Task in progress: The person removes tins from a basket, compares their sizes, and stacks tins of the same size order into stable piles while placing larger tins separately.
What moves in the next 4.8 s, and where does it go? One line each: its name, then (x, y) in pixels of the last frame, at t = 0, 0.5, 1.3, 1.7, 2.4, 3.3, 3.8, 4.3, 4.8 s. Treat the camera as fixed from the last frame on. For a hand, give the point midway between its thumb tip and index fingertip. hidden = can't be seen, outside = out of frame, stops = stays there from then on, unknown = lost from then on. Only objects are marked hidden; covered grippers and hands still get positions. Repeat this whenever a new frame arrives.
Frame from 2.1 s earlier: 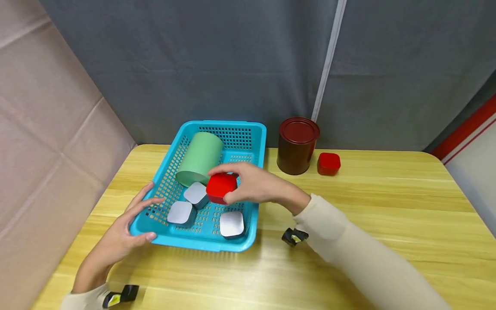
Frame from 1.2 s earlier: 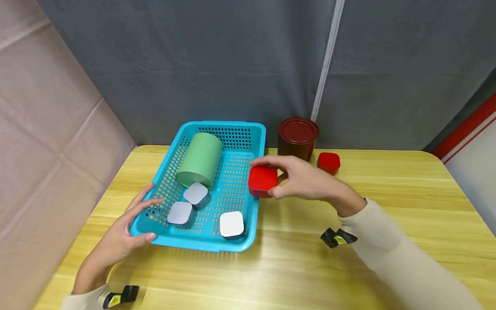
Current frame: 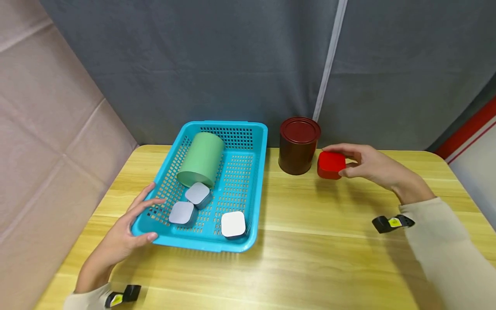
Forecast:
small red square tin: (331, 165) (336, 157) stops
right hand: (335, 162) (339, 152) (337, 151) (336, 151) (337, 151) (349, 146) (342, 150) (315, 166) (281, 173)

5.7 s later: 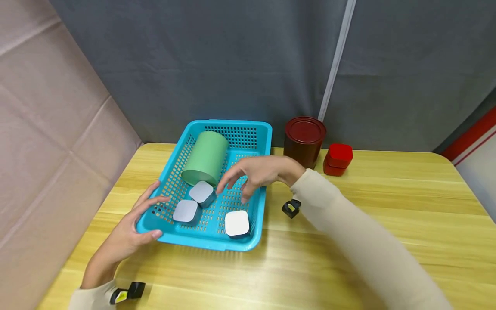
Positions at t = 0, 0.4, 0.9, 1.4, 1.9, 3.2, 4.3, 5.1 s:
small silver square tin: (237, 225) (237, 225) (237, 225) (235, 226) (231, 227) (223, 227) (244, 187) (287, 175)
right hand: (230, 199) (226, 206) (228, 216) (229, 224) (227, 227) (223, 226) (245, 186) (288, 174)

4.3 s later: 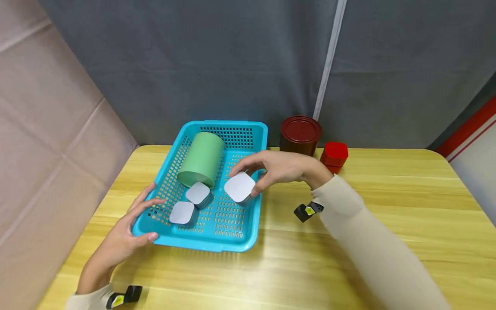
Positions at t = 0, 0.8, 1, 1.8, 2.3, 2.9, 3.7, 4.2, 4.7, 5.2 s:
small silver square tin: (240, 188) (282, 175) (299, 170) (338, 145) stops
right hand: (241, 187) (284, 174) (300, 169) (342, 140) (344, 137) (343, 139) (346, 136) (350, 133) (338, 134) (306, 142)

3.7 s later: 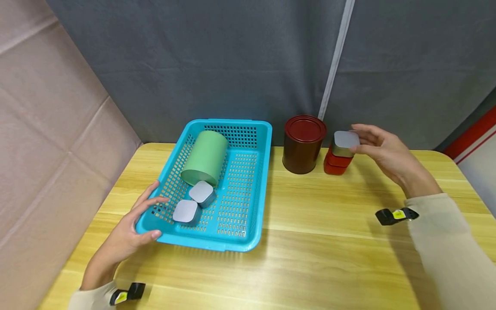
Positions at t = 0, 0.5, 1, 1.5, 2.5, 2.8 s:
right hand: (352, 136) (356, 133) (344, 134) (311, 142) (225, 156) (203, 159)

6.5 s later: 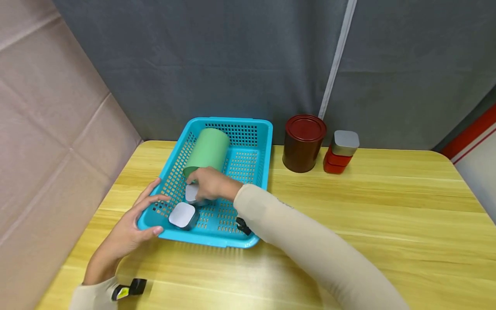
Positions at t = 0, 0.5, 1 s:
small silver square tin: (195, 194) (192, 187) (208, 175)
right hand: (191, 192) (188, 186) (204, 175)

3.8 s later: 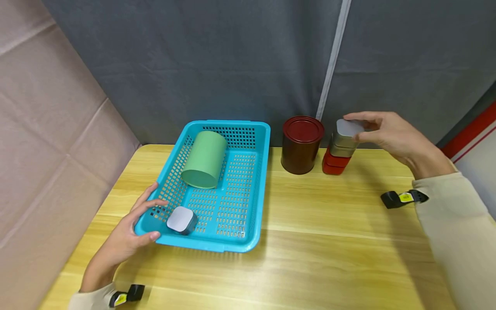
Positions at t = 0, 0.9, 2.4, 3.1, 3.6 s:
right hand: (347, 127) (348, 127) (336, 121) (279, 139) (226, 157)

